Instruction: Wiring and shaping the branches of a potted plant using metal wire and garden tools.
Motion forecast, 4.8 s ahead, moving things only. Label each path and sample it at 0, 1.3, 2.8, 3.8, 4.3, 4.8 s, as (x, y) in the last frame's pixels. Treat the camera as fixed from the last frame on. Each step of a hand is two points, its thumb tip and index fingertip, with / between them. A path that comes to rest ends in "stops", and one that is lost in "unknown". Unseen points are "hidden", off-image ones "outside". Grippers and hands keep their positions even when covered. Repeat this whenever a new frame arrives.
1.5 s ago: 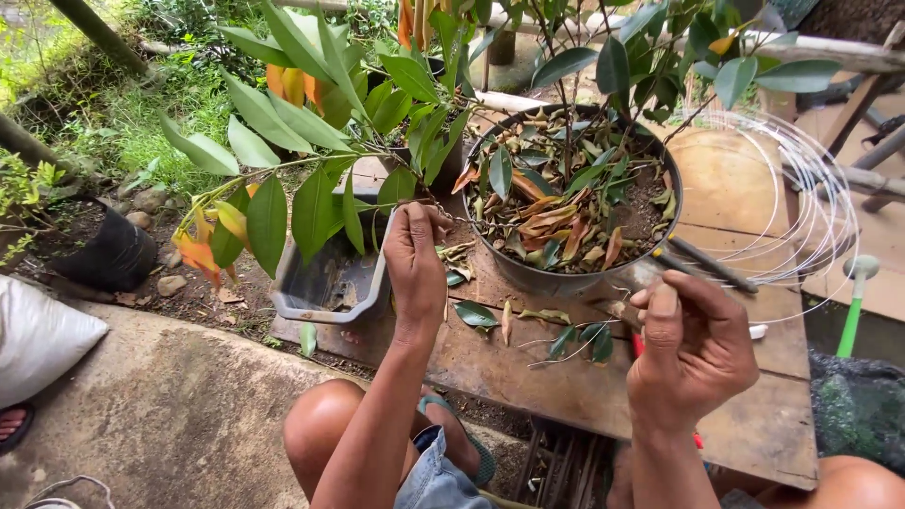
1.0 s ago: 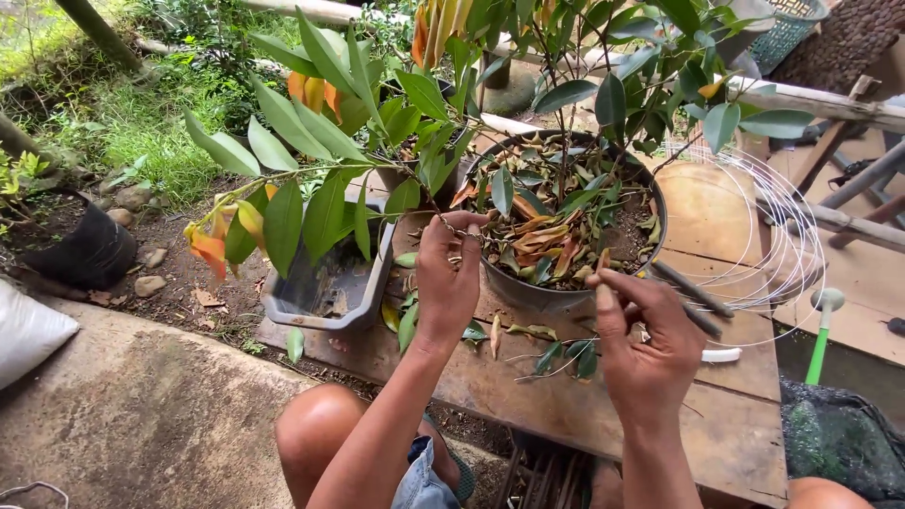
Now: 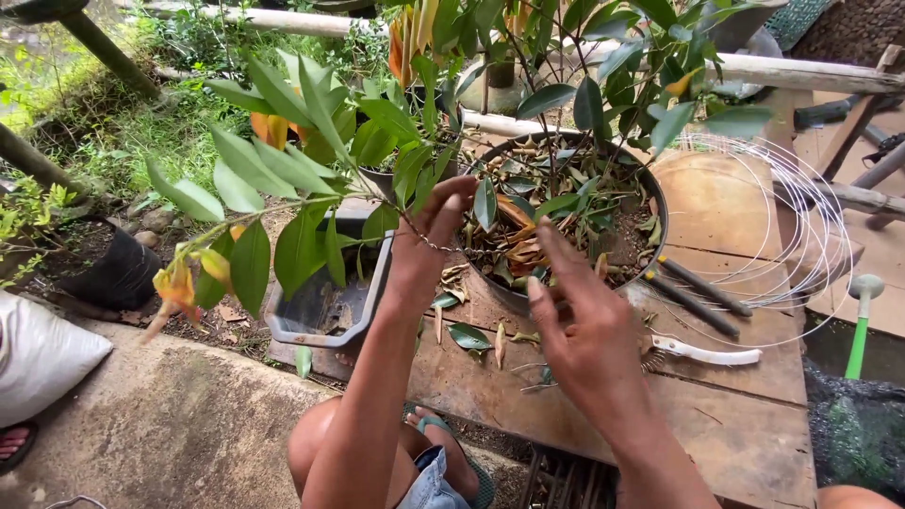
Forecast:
leafy plant in round black pot: (563, 209) (563, 209) (557, 227) (551, 234) stops
left hand: (458, 205)/(473, 183) (460, 159)/(472, 148) (467, 212)/(460, 167) (503, 182)/(483, 144) (505, 200)/(497, 182) (505, 208)/(507, 177)
right hand: (535, 284)/(540, 226) (531, 200)/(529, 167) (644, 252)/(667, 218) (592, 310)/(592, 297) (579, 289)/(575, 277) (593, 288)/(588, 273)

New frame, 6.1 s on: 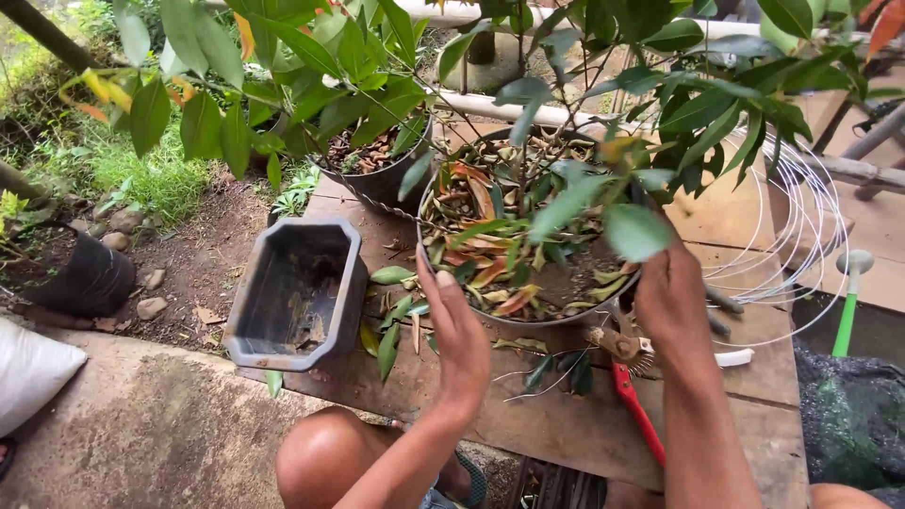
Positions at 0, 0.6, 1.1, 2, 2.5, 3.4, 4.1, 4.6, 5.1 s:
red and white handled pruning shears: (631, 365) (631, 365) (631, 365) (698, 342) (662, 359) (593, 398) stops
short piece of silver wire: hidden hidden hidden hidden hidden (680, 323) (695, 322) (608, 385) (547, 367)
left hand: (443, 274)/(420, 248) (466, 299)/(435, 261) (525, 371)/(526, 350) (527, 369)/(531, 355) (558, 375)/(546, 354) (565, 380)/(558, 357) (563, 373)/(561, 356) (551, 373)/(545, 360) (515, 368)/(499, 358)
right hand: (659, 245)/(631, 208) (703, 220)/(674, 204) (613, 393)/(629, 307) (666, 370)/(695, 309) (615, 388)/(644, 324) (685, 343)/(691, 319) (722, 330)/(728, 313) (672, 406)/(664, 386) (585, 390)/(572, 361)

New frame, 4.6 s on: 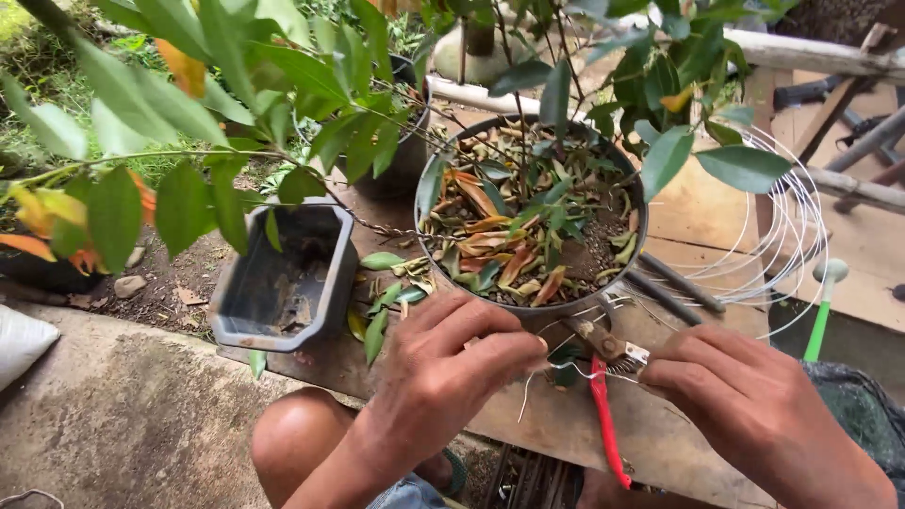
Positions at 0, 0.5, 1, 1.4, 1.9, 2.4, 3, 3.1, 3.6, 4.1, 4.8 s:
short piece of silver wire: (594, 373) (535, 353) (518, 349) (553, 352) (763, 337) (558, 143) (553, 121) (550, 119) (513, 155) (515, 163) (516, 165)
left hand: (539, 359)/(534, 346) (504, 351)/(489, 341) (498, 317)/(482, 307) (517, 316)/(517, 320) (521, 273)/(524, 251) (623, 328)/(636, 283) (495, 223)/(481, 172) (498, 207)/(473, 152) (509, 200)/(507, 174) (520, 186)/(509, 181) (512, 181)/(513, 180)
right hand: (653, 397)/(647, 377) (570, 378)/(559, 349) (536, 382)/(528, 372) (562, 375)/(563, 352) (654, 319)/(677, 299) (507, 170)/(487, 141) (531, 146)/(540, 137) (530, 146)/(535, 139) (523, 156)/(518, 137) (526, 161)/(520, 145) (526, 164)/(517, 151)

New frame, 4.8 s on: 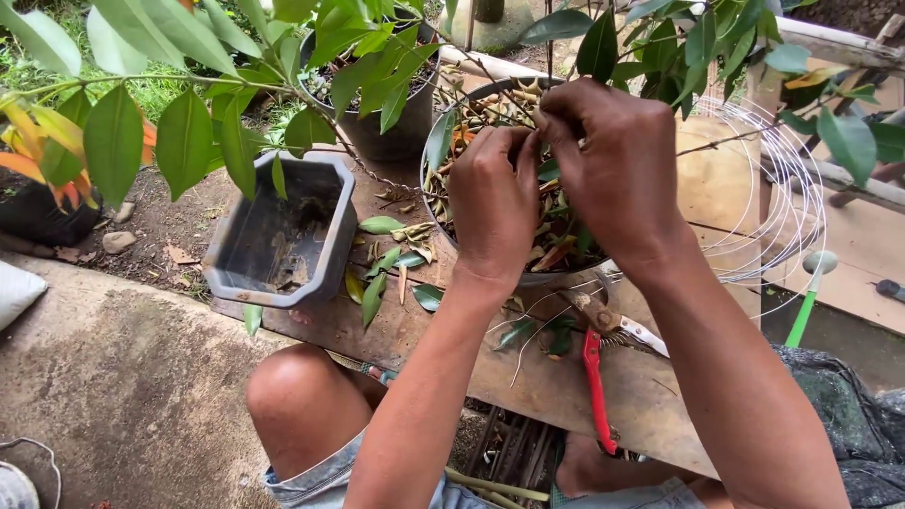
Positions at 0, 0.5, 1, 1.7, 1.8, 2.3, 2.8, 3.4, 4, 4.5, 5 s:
short piece of silver wire: (539, 124) (546, 119) (542, 134) (517, 156) (536, 136) (481, 169) (458, 176) (476, 173) (446, 165) (488, 103) (528, 129)
left hand: (532, 141)/(533, 141) (526, 142)/(523, 138) (529, 137)/(532, 137) (557, 132)/(539, 132) (550, 125)/(537, 136) (528, 129)/(533, 143) (526, 136)/(534, 127) (537, 136)/(529, 132) (525, 134)/(535, 124) (535, 110)/(532, 103) (545, 134)/(526, 105)
right hand: (551, 122)/(543, 107) (548, 126)/(539, 115) (550, 130)/(539, 127) (563, 134)/(546, 117) (557, 135)/(547, 103) (548, 139)/(549, 94) (552, 132)/(563, 88) (557, 130)/(560, 128) (549, 130)/(554, 126) (551, 126)/(559, 124) (546, 138)/(551, 124)

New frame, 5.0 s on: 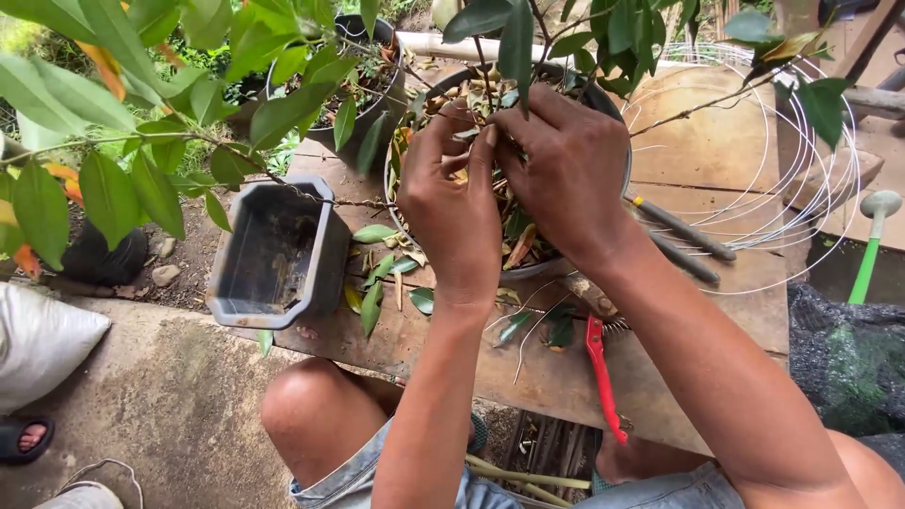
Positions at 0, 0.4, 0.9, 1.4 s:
short piece of silver wire: (474, 131) (472, 120) (443, 121) (460, 127)
left hand: (492, 133)/(465, 108) (480, 128)/(480, 113) (474, 134)/(482, 119) (475, 136)/(473, 112)

